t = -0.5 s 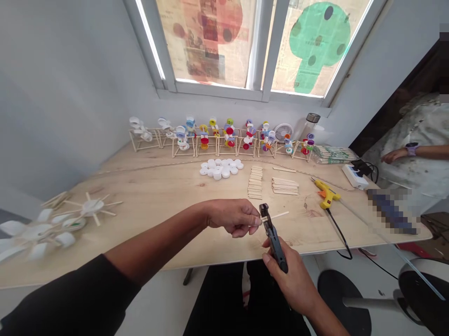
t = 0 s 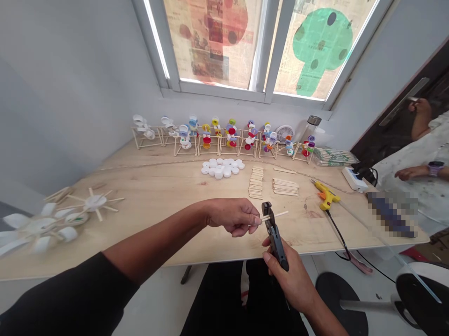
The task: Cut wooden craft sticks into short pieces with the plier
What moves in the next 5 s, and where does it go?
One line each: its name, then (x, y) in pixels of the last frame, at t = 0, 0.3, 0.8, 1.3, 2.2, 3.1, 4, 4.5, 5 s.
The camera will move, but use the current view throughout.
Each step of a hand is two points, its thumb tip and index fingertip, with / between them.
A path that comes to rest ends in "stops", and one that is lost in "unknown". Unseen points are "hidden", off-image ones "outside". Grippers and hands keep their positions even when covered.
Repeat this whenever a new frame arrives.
black cutting pliers: (274, 235) (273, 236) (273, 236) (272, 237) (272, 235) (271, 230) (263, 219) stops
thin wooden craft stick: (272, 217) (270, 217) (270, 217) (268, 217) (267, 216) (265, 213) (264, 201) stops
left hand: (267, 224)/(252, 235) (267, 225)/(252, 235) (268, 225)/(251, 235) (264, 225)/(249, 234) (257, 216)/(254, 227) (262, 216)/(259, 223) (255, 204)/(254, 209) (253, 204)/(254, 206) (243, 195)/(245, 192)
right hand: (265, 254)/(263, 249) (265, 254)/(262, 250) (265, 254)/(263, 253) (264, 252)/(262, 254) (265, 248)/(265, 256) (263, 244)/(265, 252) (258, 230)/(258, 235) (257, 231)/(259, 235) (260, 234)/(260, 236)

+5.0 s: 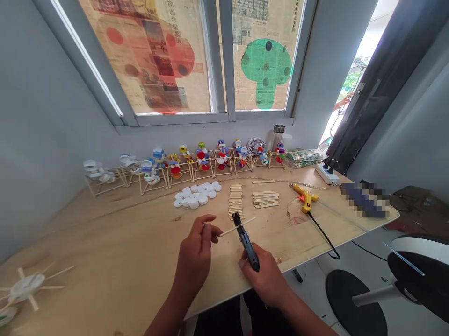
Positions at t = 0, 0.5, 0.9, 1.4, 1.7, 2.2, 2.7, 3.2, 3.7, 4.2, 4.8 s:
black cutting pliers: (246, 242) (246, 241) (245, 246) (246, 257) (246, 263) (246, 268) (245, 270) (244, 268) (241, 257) (240, 249) (240, 243)
thin wooden craft stick: (237, 227) (239, 227) (240, 228) (241, 237) (241, 243) (241, 248) (240, 250) (239, 246) (237, 234) (236, 227) (237, 224)
left hand: (214, 226)/(217, 220) (230, 239)/(231, 234) (226, 238)/(227, 237) (229, 249)/(229, 247) (225, 256)/(230, 256) (227, 260)/(230, 270) (226, 262)/(230, 273) (224, 258)/(225, 270) (225, 245)/(224, 251) (225, 234)/(224, 241) (225, 232)/(226, 234)
right hand: (242, 262)/(243, 265) (242, 263)/(243, 265) (242, 270)/(239, 268) (245, 279)/(245, 274) (247, 285)/(248, 282) (247, 288)/(245, 282) (245, 291)/(242, 281) (243, 285)/(245, 286) (240, 272)/(245, 276) (237, 262)/(241, 267) (238, 261)/(240, 262)

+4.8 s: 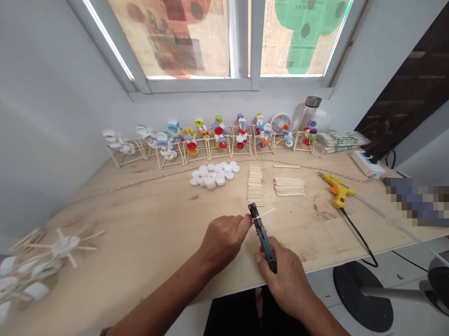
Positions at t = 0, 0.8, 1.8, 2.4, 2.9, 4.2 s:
black cutting pliers: (262, 236) (264, 249) (260, 238) (262, 250) (262, 256) (261, 251)
thin wooden craft stick: (260, 216) (264, 230) (258, 217) (261, 229) (262, 235) (261, 231)
left hand: (248, 224)/(247, 225) (254, 236)/(256, 249) (248, 226)/(246, 226) (249, 238)/(248, 250) (253, 244)/(254, 256) (253, 238)/(252, 254)
right hand: (260, 256)/(262, 257) (263, 268)/(263, 265) (258, 255)/(261, 258) (261, 269)/(262, 268) (262, 274)/(262, 270) (260, 269)/(262, 270)

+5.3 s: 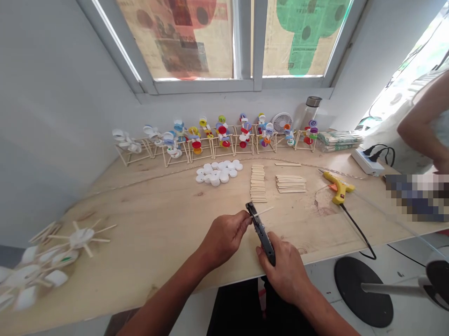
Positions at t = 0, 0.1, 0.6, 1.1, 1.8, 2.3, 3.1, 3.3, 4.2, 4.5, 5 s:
black cutting pliers: (261, 232) (262, 233) (261, 232) (260, 231) (256, 232) (255, 228) (255, 229) (256, 228) (283, 234) (303, 254) (298, 264)
thin wooden craft stick: (259, 214) (260, 212) (257, 213) (255, 212) (250, 214) (249, 212) (243, 216) (242, 215) (252, 205) stops
short wooden stick piece: hidden hidden hidden hidden hidden hidden hidden (270, 211) (270, 211) (273, 208) (264, 203)
left hand: (250, 221)/(251, 228) (250, 220)/(250, 228) (247, 221)/(247, 229) (246, 223)/(245, 228) (241, 222)/(242, 227) (239, 220)/(239, 226) (238, 219)/(240, 225) (239, 217)/(238, 225) (251, 208)/(251, 215) (272, 211)/(269, 212) (255, 206)/(257, 209)
right hand: (262, 249)/(265, 254) (262, 250)/(264, 253) (262, 248)/(264, 253) (262, 250)/(264, 253) (261, 247)/(255, 236) (258, 239)/(256, 232) (260, 240)/(256, 227) (259, 239)/(256, 228) (290, 249)/(288, 256) (312, 273)/(306, 273) (311, 286)/(303, 286)

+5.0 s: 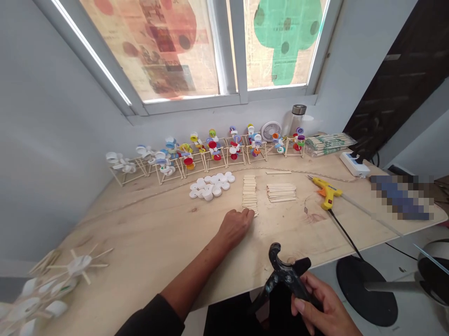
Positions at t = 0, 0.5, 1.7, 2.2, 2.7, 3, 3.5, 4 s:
black cutting pliers: (285, 276) (281, 275) (287, 254) (284, 259) (294, 247) (298, 240) (309, 243) (306, 243)
thin wooden craft stick: (241, 221) (241, 222) (259, 265) (258, 267) (254, 246) (257, 243) hidden hidden
left hand: (247, 219)/(249, 222) (240, 226)/(240, 224) (260, 267)/(262, 272) (262, 271)/(261, 277) (254, 250)/(254, 253) (257, 248)/(259, 248) (257, 226)/(260, 228) (254, 212)/(256, 215)
right hand: (295, 298)/(290, 297) (291, 295)/(287, 297) (290, 274)/(286, 271) (285, 284)/(276, 267) (290, 271)/(281, 249) (292, 273)/(283, 240) (306, 266)/(294, 239) (303, 267)/(291, 245)

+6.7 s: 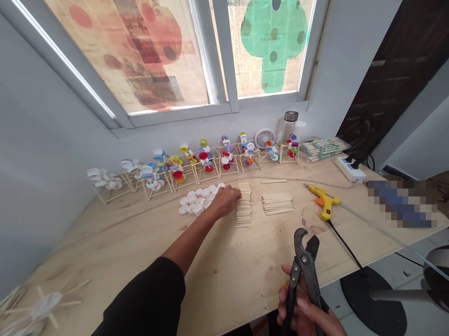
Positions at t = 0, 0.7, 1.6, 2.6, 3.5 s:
black cutting pliers: hidden (309, 267) (310, 273) (309, 273) (313, 276)
left hand: (238, 200)/(239, 203) (251, 202)/(252, 206) (235, 198)/(237, 201) (248, 208)/(250, 212) (273, 218)/(276, 220)

